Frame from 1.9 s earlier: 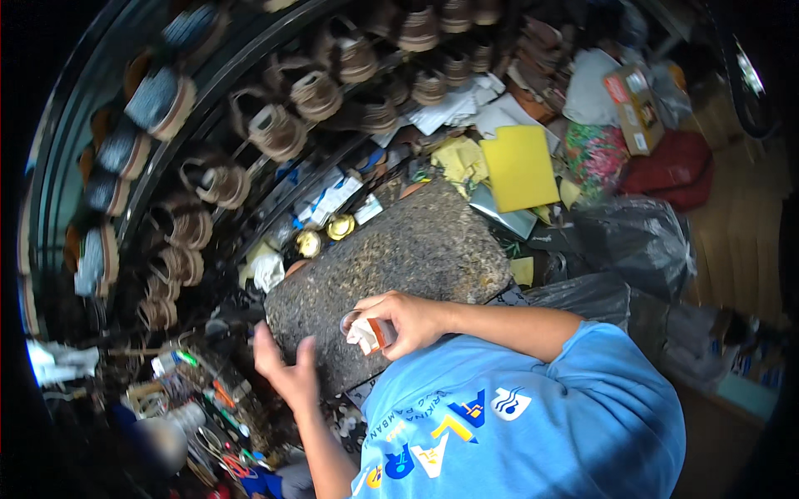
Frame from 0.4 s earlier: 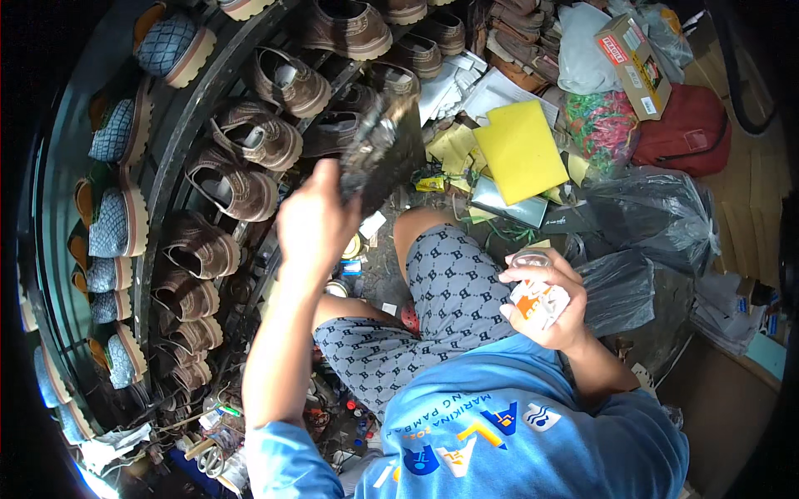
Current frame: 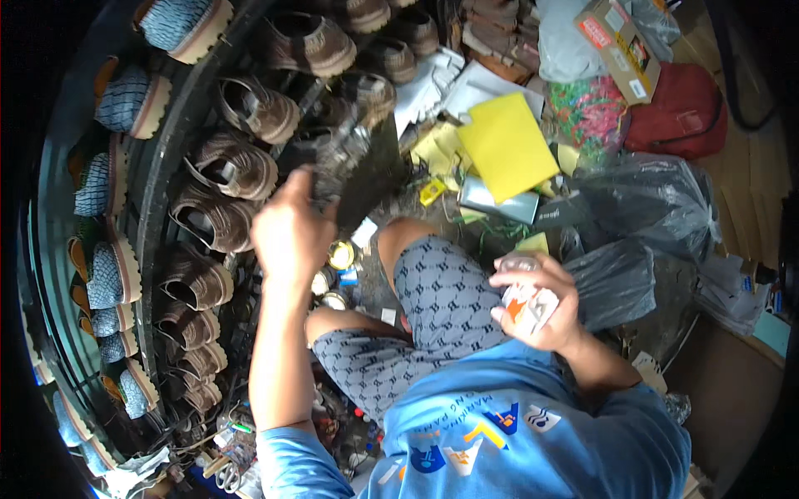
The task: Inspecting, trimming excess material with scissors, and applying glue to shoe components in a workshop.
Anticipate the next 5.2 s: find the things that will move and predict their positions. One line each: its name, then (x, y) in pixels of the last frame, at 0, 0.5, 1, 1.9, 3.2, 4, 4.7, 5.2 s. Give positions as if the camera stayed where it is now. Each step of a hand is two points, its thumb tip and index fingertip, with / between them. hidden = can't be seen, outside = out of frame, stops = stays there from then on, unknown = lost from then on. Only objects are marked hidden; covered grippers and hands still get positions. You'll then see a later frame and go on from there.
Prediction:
dark worn rectangular work board: (356, 162) (370, 181) (365, 152) (229, 280) (383, 326) stops
small white and orange glue box: (528, 308) (547, 328) (554, 291) outside (353, 437) (346, 437) (348, 444) (350, 447)
round silver lid: (518, 264) (528, 272) (535, 249) (457, 465) (341, 404) (337, 410) (334, 414) (337, 417)
left hand: (328, 206)/(305, 178) (345, 206)/(331, 183) (321, 226)/(301, 160) (214, 431)/(187, 420) (366, 403)/(360, 400) (331, 437)/(327, 440) (367, 414)/(357, 413) (374, 412)/(366, 412)
right hand: (494, 308)/(496, 277) (490, 314)/(495, 280) (497, 303)/(503, 270) (485, 363)/(504, 341) (389, 388)/(355, 380) (392, 394)/(362, 388) stops

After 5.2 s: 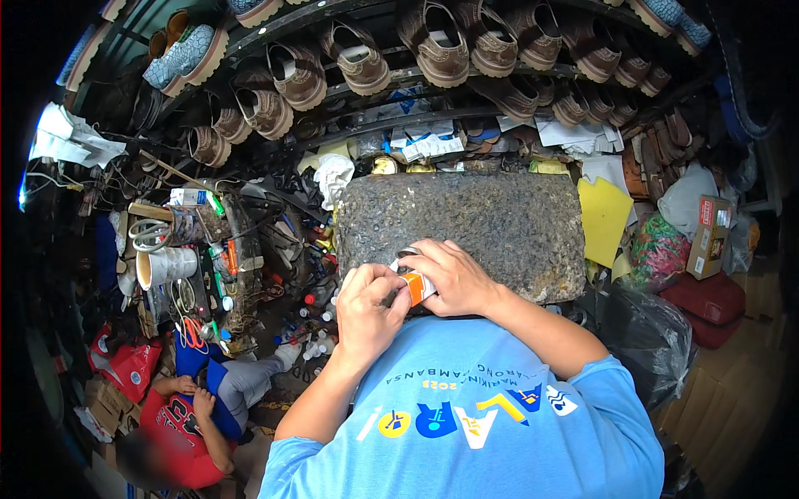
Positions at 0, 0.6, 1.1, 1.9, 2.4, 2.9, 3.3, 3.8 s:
small white and orange glue box: (417, 287) (393, 260) (398, 248) (446, 258) (454, 299) stops
small white glue bottle: hidden (348, 274) (350, 274) (367, 279) (451, 282) (462, 281) stops
round silver lid: (408, 254) hidden hidden (397, 223) (397, 223) (397, 223) (397, 223) (397, 232)
left hand: (402, 291)/(399, 284) (320, 289)/(315, 292) (329, 283)/(325, 283) (346, 285)/(340, 282) (422, 263)/(418, 242) (400, 249)/(370, 195) (401, 287)/(385, 246) (395, 248)/(382, 185)
right hand: (423, 292)/(404, 261) (416, 271)/(399, 247) (420, 264)/(388, 216) (460, 274)/(438, 236) (441, 295)/(436, 266) (447, 295)/(444, 263) (446, 292)/(442, 260) (446, 296)/(443, 267)

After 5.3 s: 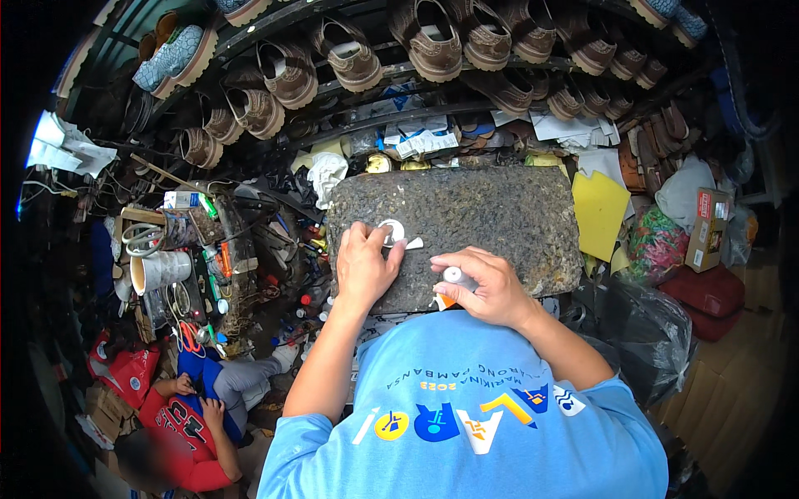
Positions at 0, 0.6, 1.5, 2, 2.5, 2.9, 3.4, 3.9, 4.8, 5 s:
small white glue bottle: (456, 277) (464, 275) (453, 271) (438, 270) (445, 266) (457, 276) (467, 277) (444, 278) (440, 284) (431, 269)
left hand: (396, 246)/(387, 230) (388, 255)/(386, 243) (376, 252)/(375, 241) (418, 261)/(426, 251) (420, 265)/(425, 246) (288, 233)/(282, 212) (123, 226)/(115, 215) (370, 281)/(369, 248) (467, 307)/(442, 247) (456, 283)/(430, 238)
right hand: (440, 292)/(437, 263) (447, 289)/(445, 262) (436, 283)/(434, 250) (417, 287)/(426, 263) (438, 265)/(426, 254) (449, 268)/(440, 273) (456, 267)/(450, 268) (432, 274)/(433, 260) (447, 263)/(446, 256) (448, 247)/(447, 241)

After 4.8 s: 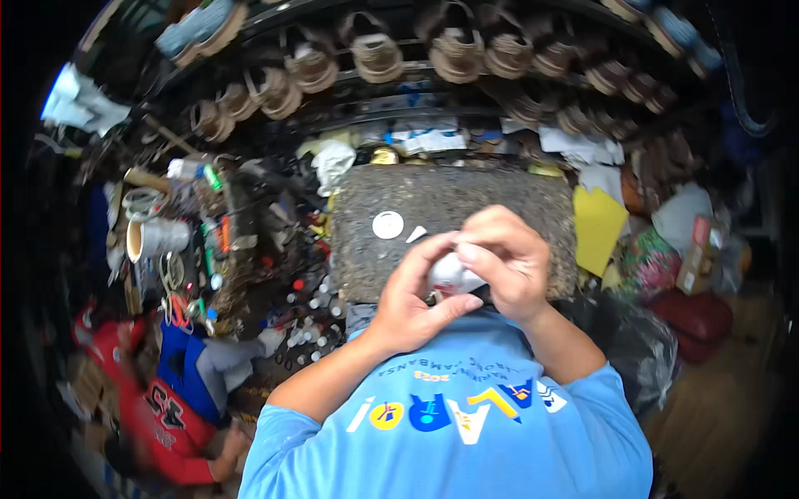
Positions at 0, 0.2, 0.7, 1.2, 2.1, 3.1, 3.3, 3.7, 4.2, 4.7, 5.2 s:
small white glue bottle: (452, 273) (444, 258) (447, 266) (449, 303) (464, 281) (435, 341) (439, 335) hidden hidden hidden hidden
large gray-handled scissors: (147, 203) (147, 203) (147, 203) (147, 203) (147, 203) (147, 203) (147, 203) (147, 203) (156, 188) (87, 205) (439, 284)
left hand: (473, 300)/(456, 239) (464, 277)/(445, 230) (449, 281)/(448, 239) (441, 306)/(473, 292) (432, 275)/(424, 246) (417, 345)/(414, 343) (422, 340)/(417, 333) (143, 193)/(143, 178) (139, 198)/(144, 173) (61, 267)/(56, 206) (405, 325)/(427, 252)
right hand: (462, 253)/(462, 246) (466, 238)/(465, 233) (466, 248)/(467, 246) (470, 277)/(468, 273) (453, 268)/(448, 265) (435, 345)/(437, 335) (437, 339)/(438, 330) (446, 322)/(442, 317) (455, 310)/(451, 306) (459, 298)/(448, 297) (455, 290)/(438, 294)

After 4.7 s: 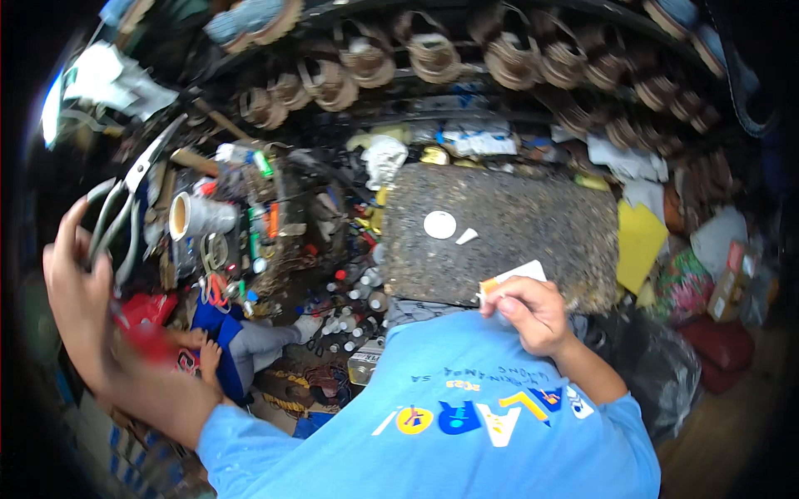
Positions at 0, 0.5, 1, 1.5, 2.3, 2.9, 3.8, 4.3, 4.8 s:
large gray-handled scissors: (126, 193) (480, 288) (466, 296) (404, 255) stops
left hand: (96, 251)/(91, 193) (443, 326)/(471, 256) (436, 334)/(465, 259) (415, 286)/(395, 243) (216, 290)/(212, 285) (220, 294)/(209, 287) (202, 296)/(193, 285) (211, 291)/(200, 275) (227, 301)/(218, 282)
right hand: (499, 303)/(488, 301) (495, 294)/(478, 297) (500, 298)/(488, 292) (510, 287)/(491, 291) (513, 287)/(496, 294) (509, 292)/(493, 299) stops

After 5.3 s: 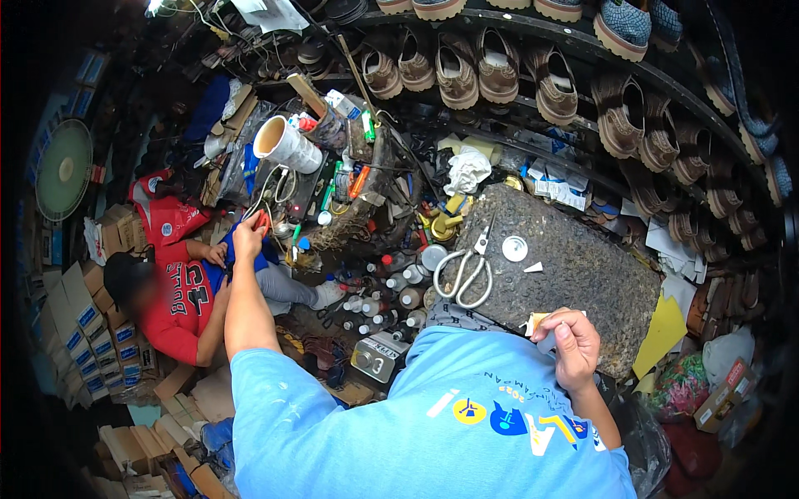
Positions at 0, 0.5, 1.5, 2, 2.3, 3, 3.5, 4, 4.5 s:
orange-handled scissors: (262, 222) (271, 223) (317, 227) stops
thin metal blade tool: hidden (269, 188) (481, 227) (537, 325) (545, 327) (551, 323) (551, 320) (555, 323) (556, 315)
left hand: (263, 229)/(259, 209) (272, 213)/(269, 205) (474, 250)/(467, 234) (517, 337)/(540, 314) (525, 341)/(549, 319) (531, 340)/(555, 316) (532, 336)/(555, 310) (536, 338)/(560, 313) (532, 329)/(559, 302)

